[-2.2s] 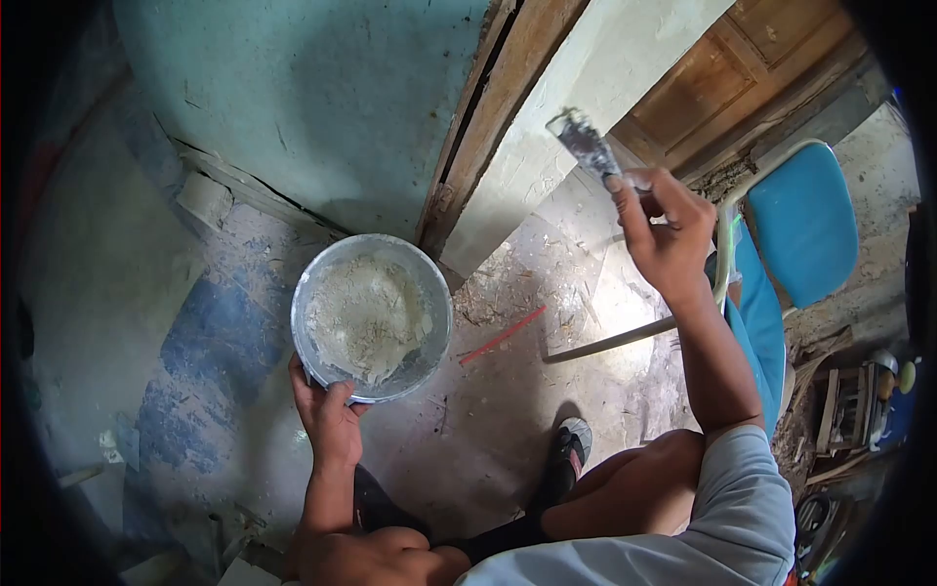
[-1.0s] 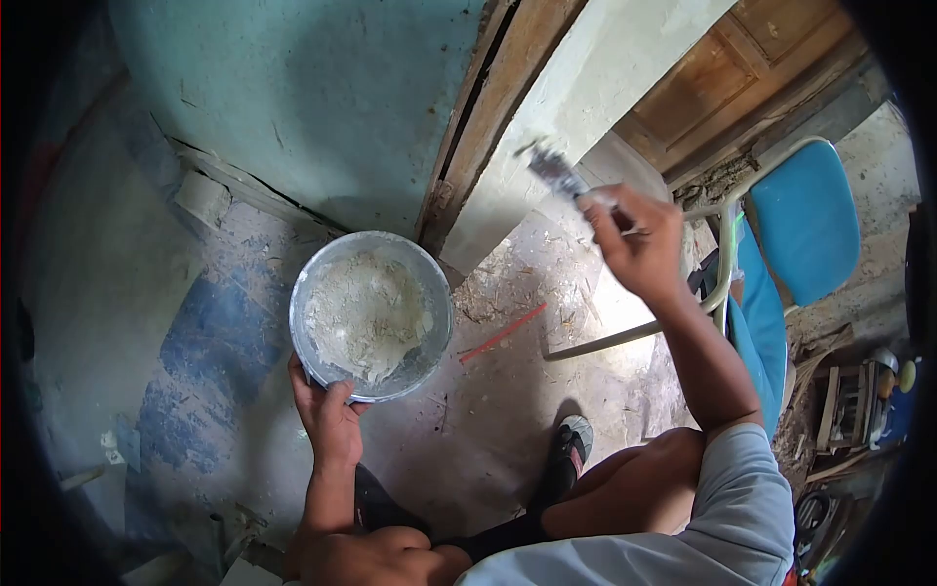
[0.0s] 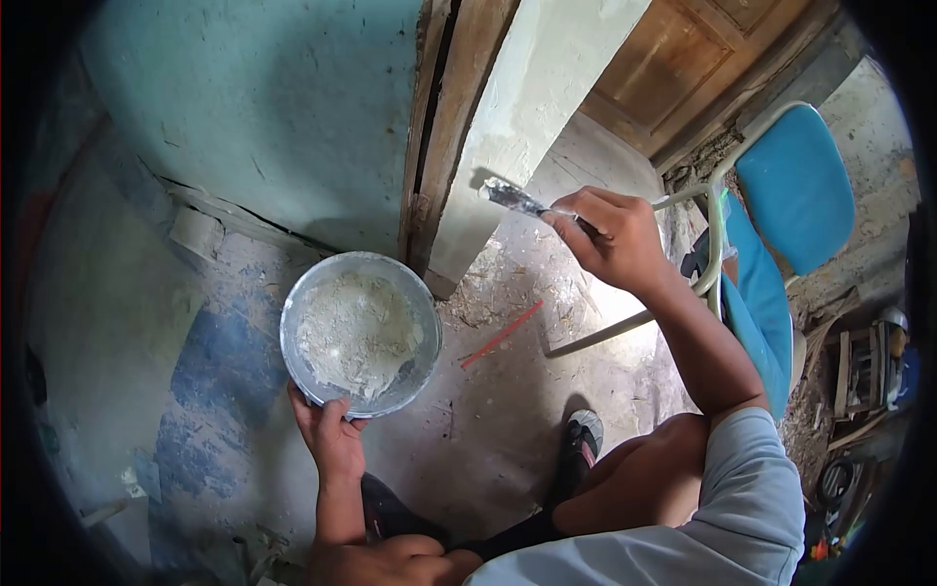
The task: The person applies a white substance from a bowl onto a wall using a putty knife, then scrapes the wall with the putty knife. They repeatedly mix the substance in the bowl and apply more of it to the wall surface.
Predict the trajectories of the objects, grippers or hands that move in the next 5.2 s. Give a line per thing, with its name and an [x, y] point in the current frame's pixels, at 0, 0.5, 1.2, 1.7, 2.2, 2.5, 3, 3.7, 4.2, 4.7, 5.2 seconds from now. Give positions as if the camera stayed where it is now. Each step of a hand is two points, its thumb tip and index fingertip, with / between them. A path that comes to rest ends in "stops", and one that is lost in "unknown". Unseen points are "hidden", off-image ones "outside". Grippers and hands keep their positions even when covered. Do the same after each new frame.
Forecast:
round gray bowl of white putty: [360, 335] [361, 335] [364, 335] [362, 334] [359, 334] [358, 333] [343, 345] [353, 342] [345, 342] [348, 347] [351, 348]
metal putty knife: [533, 207] [554, 175] [543, 177] [520, 218] [647, 135] [538, 255] [493, 257] [510, 225] [557, 238] [484, 254] [510, 236]
left hand: [343, 405]/[302, 361] [345, 406]/[304, 361] [346, 404]/[307, 360] [343, 405]/[305, 362] [343, 404]/[302, 362] [343, 401]/[301, 361] [330, 413]/[286, 372] [338, 411]/[297, 370] stops
right hand: [552, 224]/[556, 218] [573, 190]/[577, 185] [567, 190]/[574, 187] [535, 226]/[540, 223] [664, 141]/[674, 102] [537, 254]/[559, 214] [488, 243]/[499, 215] [508, 224]/[524, 190] [552, 245]/[555, 214] [501, 239]/[476, 258] [518, 229]/[516, 205]

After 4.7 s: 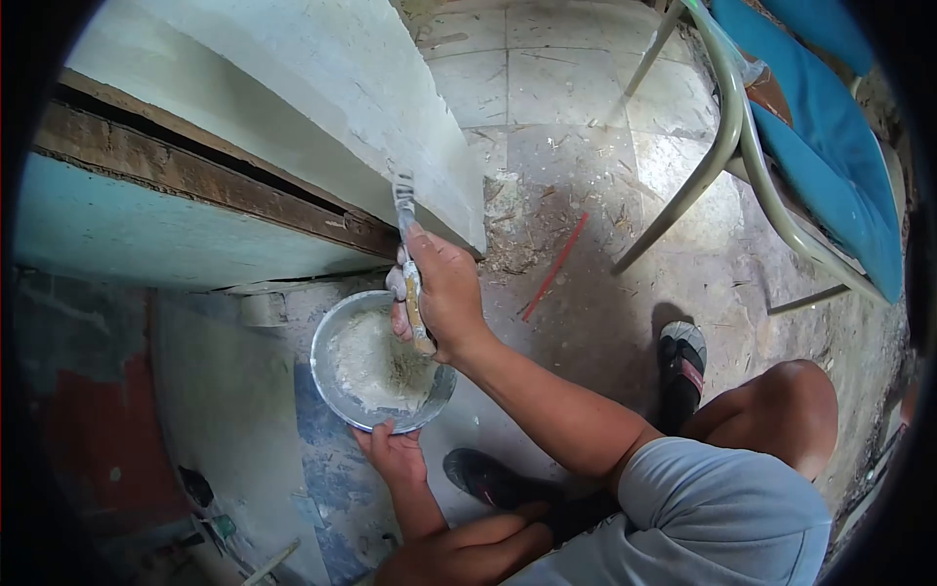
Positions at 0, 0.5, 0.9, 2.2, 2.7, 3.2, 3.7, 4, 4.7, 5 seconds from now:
round gray bowl of white putty: [384, 362] [387, 361] [391, 360] [396, 356] [396, 353] [376, 351] [375, 353] [373, 353] [387, 334] [389, 348]
metal putty knife: [408, 252] [419, 222] [427, 227] [412, 178] [428, 192] [406, 345] [420, 379] [434, 386] [459, 220] [405, 236]
left hand: [389, 424]/[349, 399] [390, 423]/[350, 396] [394, 425]/[354, 397] [399, 420]/[359, 391] [400, 418]/[359, 389] [388, 413]/[351, 393] [390, 412]/[350, 394] [389, 412]/[349, 395] [387, 403]/[365, 373] [386, 415]/[358, 383]
right hand: [418, 227]/[404, 260] [410, 217]/[419, 178] [414, 262]/[431, 206] [391, 245]/[414, 178] [413, 255]/[431, 195] [444, 349]/[412, 331] [437, 373]/[435, 368] [437, 378]/[437, 383] [464, 252]/[453, 218] [416, 280]/[417, 245]

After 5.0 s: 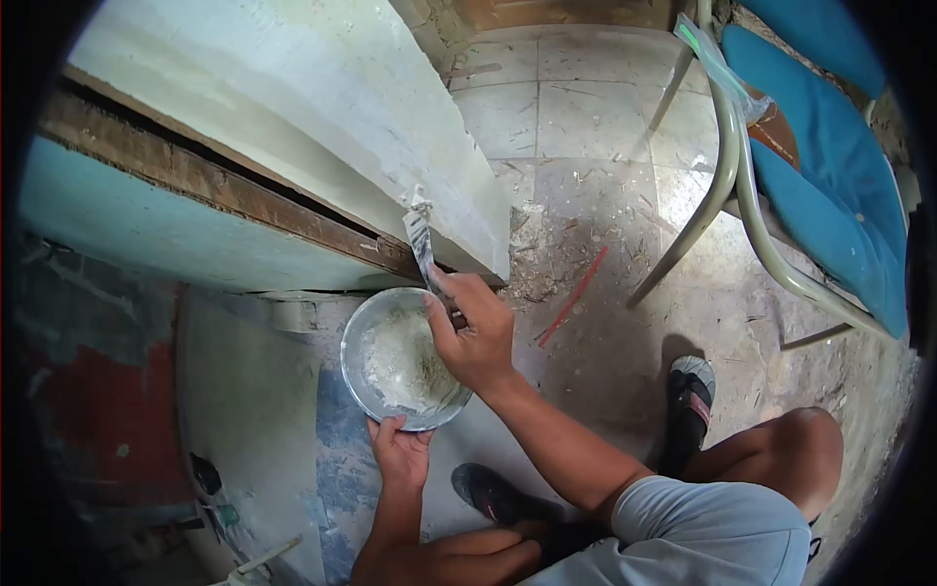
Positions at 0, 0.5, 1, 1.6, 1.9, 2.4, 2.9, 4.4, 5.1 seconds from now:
round gray bowl of white putty: [408, 359] [410, 368] [436, 378] [426, 374] [415, 380] [427, 380] [423, 378] [414, 387] [415, 389]
metal putty knife: [426, 259] [452, 264] [401, 246] [467, 277] [446, 264] [357, 221] [463, 275] [493, 287] [462, 260]
left hand: [398, 418]/[377, 388] [394, 426]/[374, 395] [420, 430]/[399, 398] [417, 430]/[395, 399] [407, 433]/[390, 407] [414, 433]/[389, 405] [415, 432]/[391, 403] [410, 438]/[394, 413] unknown
right hand: [433, 298]/[436, 268] [454, 267]/[459, 248] [395, 258]/[402, 225] [463, 284]/[460, 267] [442, 275]/[445, 253] [362, 250]/[370, 202] [460, 283]/[462, 265] [491, 293]/[491, 279] [456, 278]/[463, 252]

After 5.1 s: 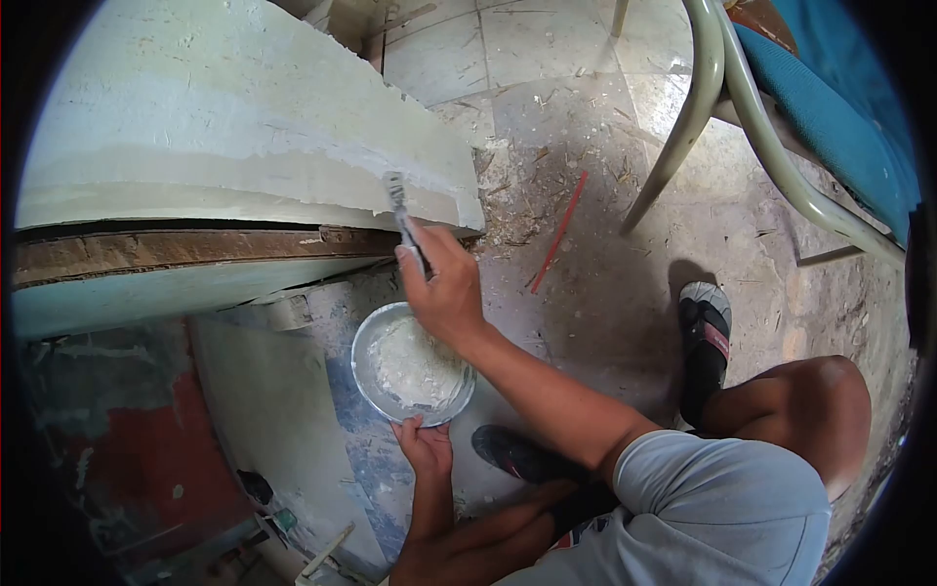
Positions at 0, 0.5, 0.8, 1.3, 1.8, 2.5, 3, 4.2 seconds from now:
metal putty knife: [407, 231] [476, 237] [454, 235] [419, 229] [421, 274] [463, 233] [397, 227] [359, 228]
right hand: [405, 253]/[407, 221] [470, 247]/[472, 233] [447, 250]/[445, 237] [407, 258]/[410, 227] [415, 303]/[422, 270] [458, 248]/[458, 235] [397, 251]/[394, 224] [362, 253]/[364, 211]

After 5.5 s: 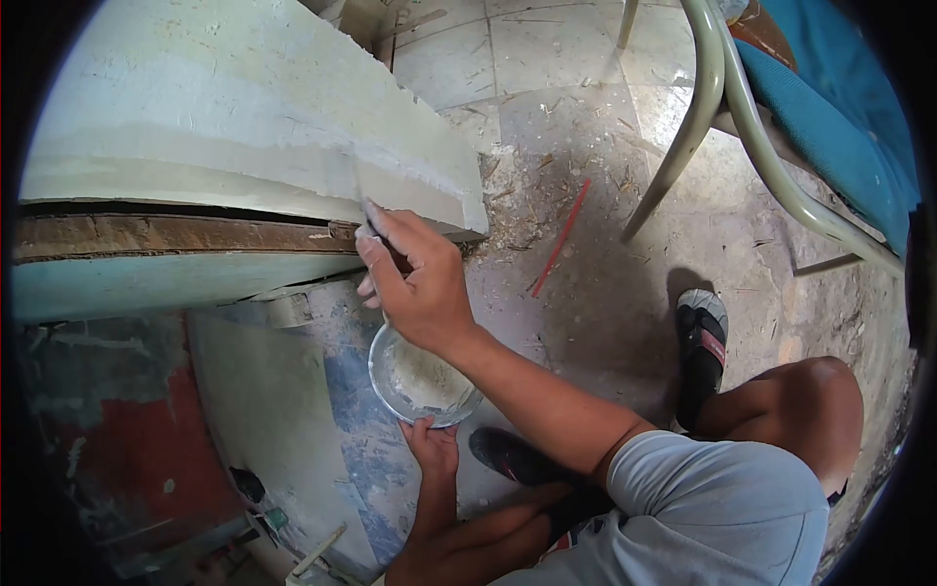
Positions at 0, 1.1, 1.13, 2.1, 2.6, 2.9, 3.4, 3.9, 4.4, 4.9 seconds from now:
round gray bowl of white putty: [427, 369] [429, 372] [429, 372] [432, 370] [427, 373] [430, 357] [428, 367] [427, 370] [417, 367] [406, 366]
metal putty knife: [365, 217] [460, 236] [458, 235] [463, 235] [330, 222] [205, 245] [476, 236] [443, 233] [182, 219] [364, 197]
right hand: [375, 240]/[373, 206] [451, 252]/[453, 231] [448, 251]/[452, 229] [457, 253]/[459, 230] [331, 255]/[335, 197] [226, 298]/[221, 205] [466, 251]/[469, 229] [433, 254]/[435, 227] [189, 270]/[179, 190] [362, 249]/[347, 180]

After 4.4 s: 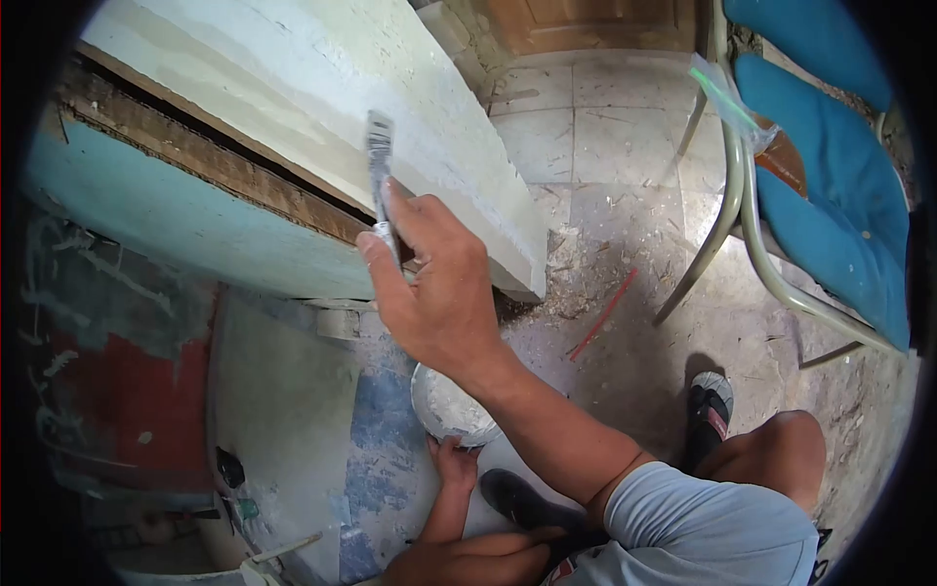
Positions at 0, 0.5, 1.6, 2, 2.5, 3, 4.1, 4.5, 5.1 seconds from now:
metal putty knife: [382, 205] [503, 239] [521, 275] [449, 183] [492, 285] [465, 244] [459, 232] [504, 281] [452, 221]
right hand: [374, 242]/[384, 184] [491, 273]/[493, 224] [537, 283]/[538, 271] [480, 203]/[477, 188] [516, 292]/[507, 277] [510, 255]/[475, 253] [513, 250]/[458, 252] [555, 282]/[512, 285] [500, 239]/[459, 234]

